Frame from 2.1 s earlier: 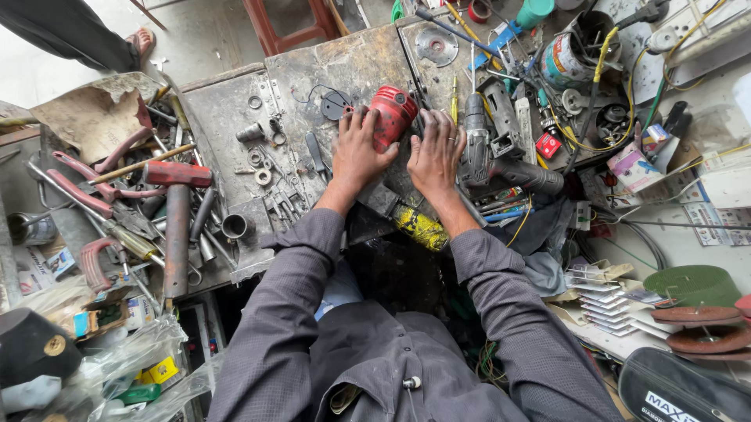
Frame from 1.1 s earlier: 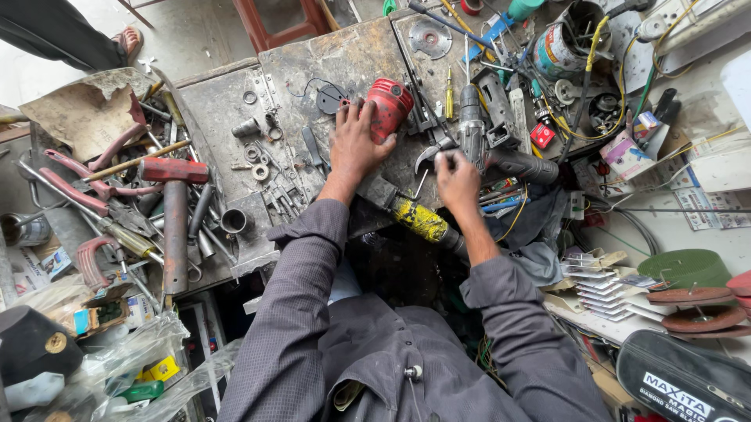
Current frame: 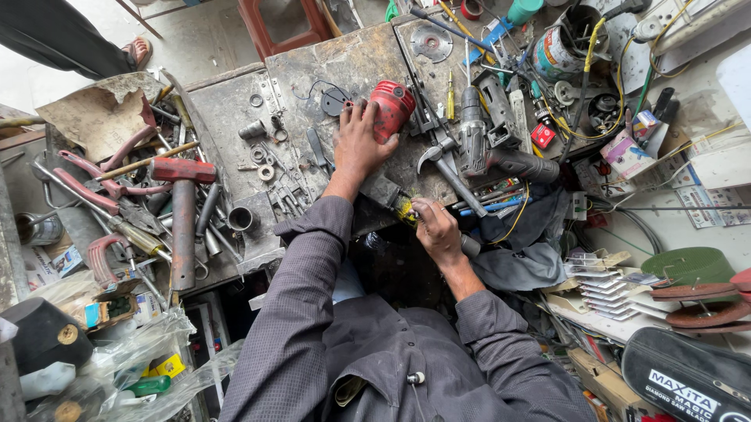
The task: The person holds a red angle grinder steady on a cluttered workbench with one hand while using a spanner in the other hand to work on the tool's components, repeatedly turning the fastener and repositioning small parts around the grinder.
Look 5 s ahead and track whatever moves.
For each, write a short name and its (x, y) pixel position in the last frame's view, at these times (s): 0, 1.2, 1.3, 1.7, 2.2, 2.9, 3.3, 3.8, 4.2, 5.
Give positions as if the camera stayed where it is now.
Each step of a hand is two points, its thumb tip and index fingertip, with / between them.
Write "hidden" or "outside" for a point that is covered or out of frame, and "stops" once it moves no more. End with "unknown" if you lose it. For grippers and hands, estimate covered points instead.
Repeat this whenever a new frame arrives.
L-shaped metal hex key spanner: (413, 206) (421, 196) (419, 193) (423, 187) (423, 187) (423, 187) (423, 187) (435, 187) (414, 224) (406, 230)
right hand: (420, 212)/(417, 204) (431, 177)/(419, 192) (432, 167)/(417, 189) (429, 131)/(438, 112) (433, 128)/(438, 105) (434, 111)/(437, 103) (440, 147)/(445, 157) (439, 168)/(436, 177) (410, 226)/(413, 219) (403, 225)/(401, 220)

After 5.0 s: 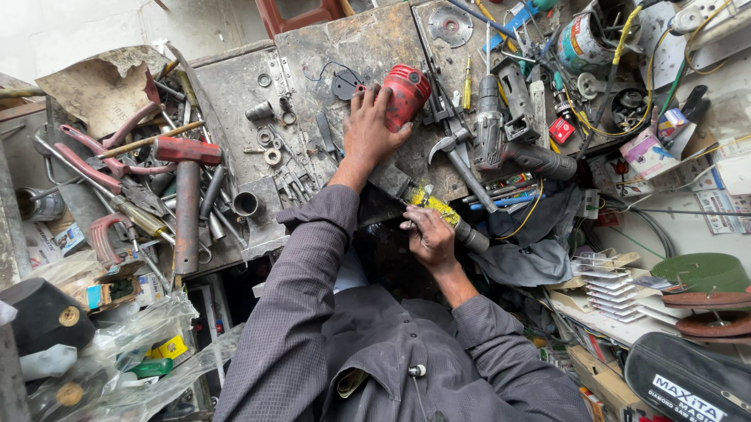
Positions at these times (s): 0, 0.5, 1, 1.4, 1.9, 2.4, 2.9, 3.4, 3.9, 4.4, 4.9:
L-shaped metal hex key spanner: (414, 223) (429, 192) (423, 214) (417, 226) (417, 228) (405, 228) (400, 230) (421, 204) (430, 204) (431, 217) (418, 221)
right hand: (410, 217)/(408, 212) (428, 177)/(432, 192) (422, 214)/(430, 209) (409, 220)/(418, 216) (404, 222)/(413, 218) (397, 225)/(406, 221) (407, 232)/(401, 225) (427, 181)/(431, 188) (437, 176)/(440, 190) (420, 212)/(426, 207) (414, 224)/(407, 218)

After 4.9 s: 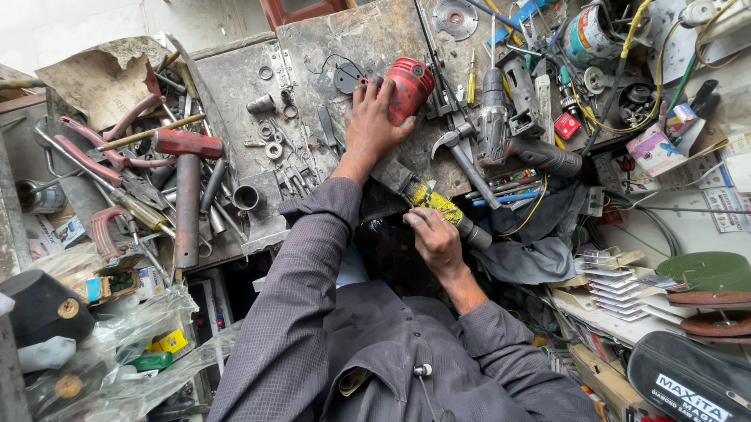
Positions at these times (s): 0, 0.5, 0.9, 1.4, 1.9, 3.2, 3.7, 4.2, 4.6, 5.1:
L-shaped metal hex key spanner: (420, 217) (418, 211) (428, 202) (428, 196) (417, 217) (411, 221) (422, 199) (424, 196) (433, 194) (420, 212)
right hand: (416, 220)/(409, 214) (413, 212)/(411, 204) (426, 181)/(423, 186) (433, 188)/(436, 193) (411, 210)/(414, 206) (408, 215)/(409, 209) (424, 183)/(427, 181) (429, 177)/(434, 186) (438, 181)/(441, 188) (417, 211)/(423, 208)

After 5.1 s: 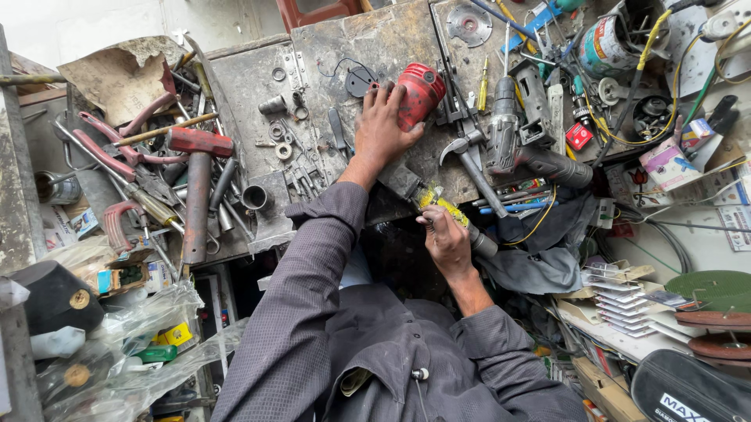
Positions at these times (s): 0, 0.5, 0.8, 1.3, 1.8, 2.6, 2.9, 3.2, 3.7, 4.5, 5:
L-shaped metal hex key spanner: (425, 217) (412, 222) (397, 219) (400, 219) (436, 202) (440, 200) (430, 219) (422, 227) (404, 221) (426, 203) (434, 202)
right hand: (422, 216)/(429, 214) (418, 223)/(418, 218) (418, 232)/(407, 226) (419, 222)/(414, 212) (455, 193)/(450, 182) (455, 188)/(453, 192) (425, 215)/(428, 209) (417, 219)/(418, 215) (416, 229)/(410, 220) (438, 186)/(429, 186) (433, 187)/(438, 189)

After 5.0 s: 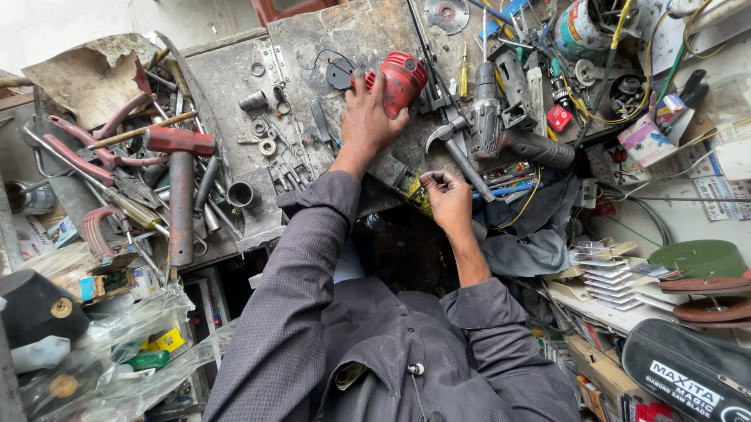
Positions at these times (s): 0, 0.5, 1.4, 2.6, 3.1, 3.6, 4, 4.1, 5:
L-shaped metal hex key spanner: (424, 191) (425, 187) (423, 194) (424, 191) (426, 178) hidden hidden hidden (432, 165)
left hand: (404, 115)/(378, 72) (402, 114)/(377, 69) (405, 117)/(377, 73) (404, 117)/(377, 74) (404, 120)/(378, 76) (406, 120)/(380, 76) (408, 119)/(381, 74) (408, 121)/(379, 73) (404, 136)/(383, 78)
right hand: (422, 176)/(426, 178) (418, 174)/(421, 187) (422, 187)/(427, 184) (426, 184)/(425, 178) (438, 161)/(426, 175) (425, 114)/(431, 98) (423, 118)/(425, 111) (428, 117)/(428, 109) (441, 105)/(454, 83)

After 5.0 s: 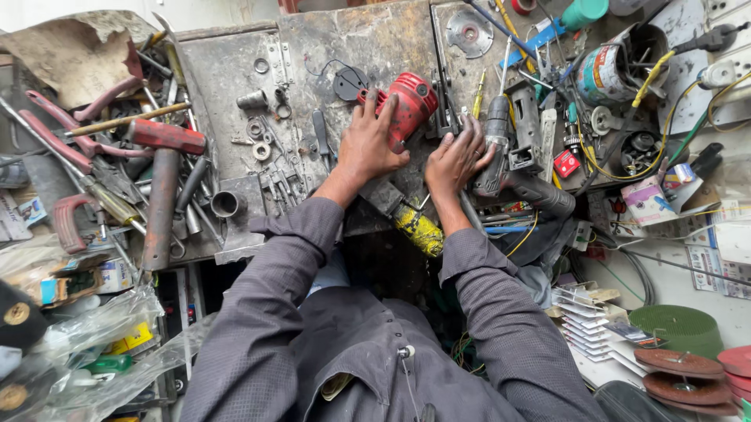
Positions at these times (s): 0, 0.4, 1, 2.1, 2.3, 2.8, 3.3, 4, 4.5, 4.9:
L-shaped metal hex key spanner: (424, 202) (424, 202) (433, 199) (409, 222) (408, 222) (412, 221) (425, 200) (422, 202) (422, 202) (425, 197)
right hand: (446, 131)/(463, 111) (465, 140)/(468, 134) (439, 178)/(433, 183) (422, 218)/(412, 208) (417, 217)/(414, 209) (421, 206)/(414, 207) (447, 160)/(442, 153) (438, 131)/(465, 111) (462, 150)/(461, 153) (426, 178)/(420, 185)

